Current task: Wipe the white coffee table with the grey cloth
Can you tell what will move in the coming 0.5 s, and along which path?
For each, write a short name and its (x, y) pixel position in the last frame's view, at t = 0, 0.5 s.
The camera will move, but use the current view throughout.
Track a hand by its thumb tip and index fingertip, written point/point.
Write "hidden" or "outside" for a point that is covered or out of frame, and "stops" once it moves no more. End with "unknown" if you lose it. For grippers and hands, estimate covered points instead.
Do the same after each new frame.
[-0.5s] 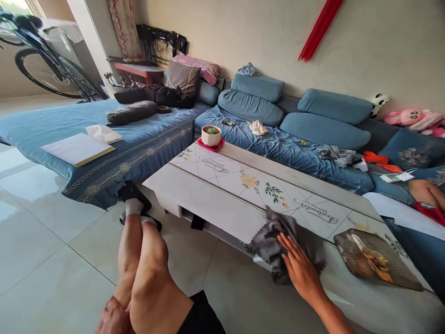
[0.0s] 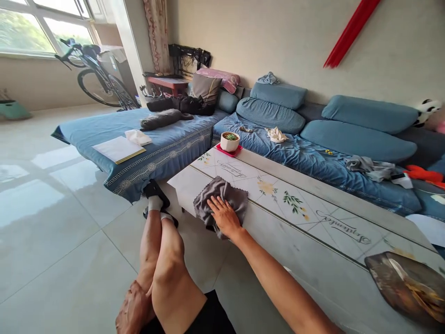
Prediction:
grey cloth: (221, 206) (240, 214)
right hand: (215, 213)/(208, 201) (230, 222)/(226, 206)

